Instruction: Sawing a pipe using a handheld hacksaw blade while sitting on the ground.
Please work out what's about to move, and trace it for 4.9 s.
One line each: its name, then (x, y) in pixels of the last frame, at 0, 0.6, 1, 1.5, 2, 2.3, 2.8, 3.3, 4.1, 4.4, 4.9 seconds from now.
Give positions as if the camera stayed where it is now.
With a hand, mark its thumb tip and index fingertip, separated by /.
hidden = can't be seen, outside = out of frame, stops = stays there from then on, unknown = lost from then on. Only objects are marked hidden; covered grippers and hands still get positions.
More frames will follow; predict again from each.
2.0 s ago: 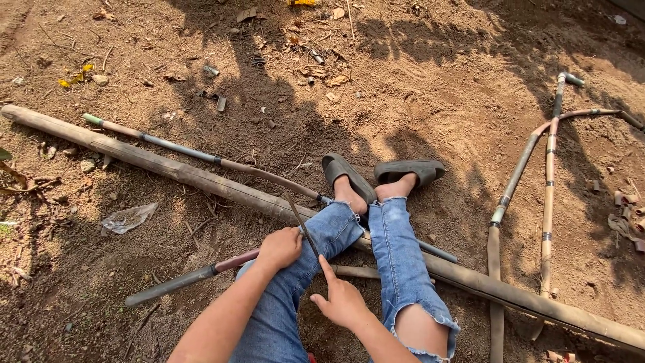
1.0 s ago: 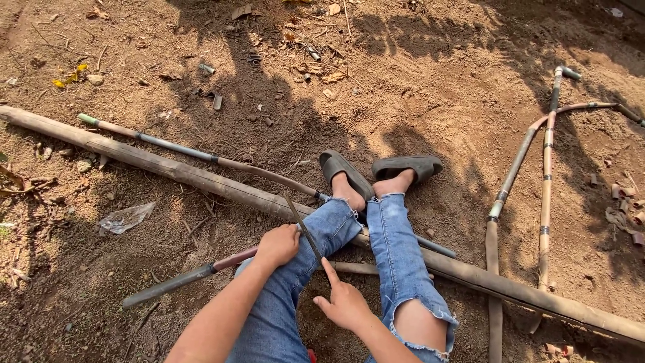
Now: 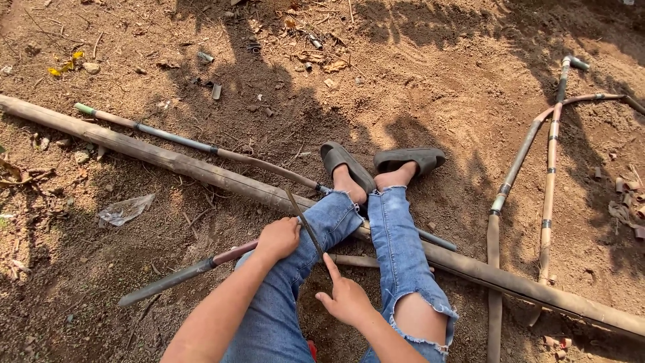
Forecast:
hacksaw blade with black handle: (316, 244) (316, 242) (319, 245) (320, 246) (319, 247) (316, 241) (317, 240) (318, 240) (320, 249) (342, 238) (344, 229)
short pink and gray pipe: (214, 261) (215, 263) (215, 262) (216, 258) (217, 259) (217, 260) (216, 260) (216, 259) (216, 258) (228, 259) (234, 243)
left hand: (297, 226)/(295, 225) (298, 228)/(295, 228) (299, 227)/(296, 227) (300, 227)/(296, 226) (299, 228)/(296, 227) (299, 228)/(295, 227) (300, 226)/(295, 227) (300, 226)/(296, 227) (299, 225)/(296, 225) (297, 215)/(295, 218) (299, 211)/(297, 206)
right hand: (321, 296)/(330, 253) (320, 292)/(329, 250) (325, 296)/(333, 253) (325, 298)/(333, 256) (324, 300)/(333, 258) (320, 291)/(328, 250) (320, 290)/(328, 248) (320, 291)/(328, 249) (325, 304)/(335, 262) (342, 298)/(356, 262) (344, 288)/(360, 255)

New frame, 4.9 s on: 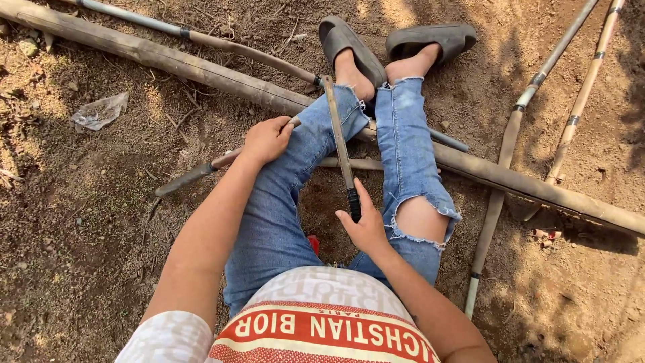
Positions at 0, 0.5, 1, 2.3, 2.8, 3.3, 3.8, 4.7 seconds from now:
hacksaw blade with black handle: (342, 149) (325, 170) (325, 169) (315, 154) (316, 156) (312, 164) (316, 162) (314, 158)
short pink and gray pipe: (220, 162) (224, 159) (224, 160) (208, 158) (209, 163) (206, 163) (222, 151) (216, 151)
right hand: (340, 210)/(357, 177) (336, 203)/(333, 183) (348, 203)/(339, 192) (338, 182)/(326, 178) (341, 189)/(329, 187) (332, 189)/(321, 187) (329, 197)/(317, 190) (337, 193)/(323, 189)

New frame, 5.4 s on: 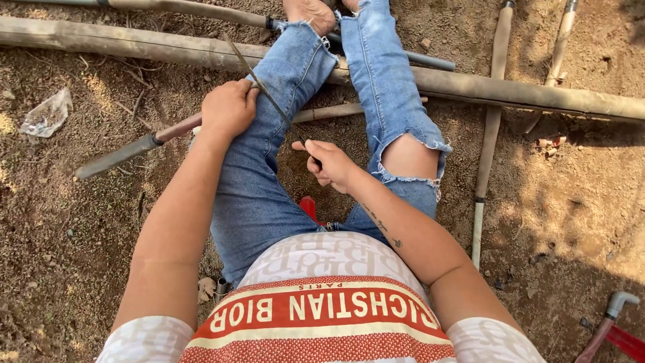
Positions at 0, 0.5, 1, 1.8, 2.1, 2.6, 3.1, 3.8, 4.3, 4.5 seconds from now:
hacksaw blade with black handle: (279, 111) (265, 121) (278, 108) (274, 110) (269, 115) (268, 119) (259, 115) (271, 144) (277, 149) (273, 149)
short pink and gray pipe: (164, 135) (150, 154) (168, 131) (170, 139) (172, 143) (166, 152) (168, 160) (165, 176) (169, 179) (169, 182)
left hand: (254, 91)/(250, 90) (258, 83)/(253, 84) (253, 83)/(247, 89) (250, 86)/(245, 91) (248, 86)/(243, 93) (240, 90)/(237, 98) (241, 98)/(238, 104) (245, 120)/(241, 124) stops
right hand: (310, 140)/(296, 143) (310, 134)/(298, 136) (311, 145)/(297, 149) (309, 169)/(303, 138) (305, 170)/(300, 135) (304, 170)/(291, 134) (291, 162)/(281, 128) (298, 198)/(292, 156) (302, 205)/(298, 162) (294, 201)/(289, 158)

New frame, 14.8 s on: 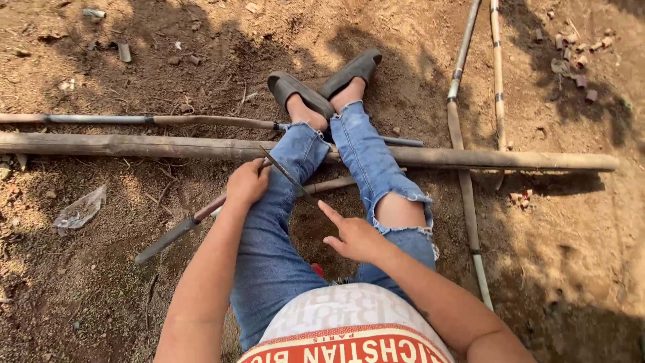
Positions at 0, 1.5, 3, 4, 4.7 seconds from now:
hacksaw blade with black handle: (302, 189) (579, 186) (427, 273) (379, 200) hidden
short pink and gray pipe: (201, 215) (201, 200) (225, 203) (293, 183) (223, 214)
left hand: (266, 167)/(263, 162) (252, 158)/(254, 159) (274, 183)/(272, 180) (340, 153)/(342, 155) (309, 136)/(297, 143)
right hand: (330, 238)/(324, 202) (542, 224)/(597, 187) (479, 223)/(484, 236) (415, 229)/(404, 193) (393, 232)/(381, 192)

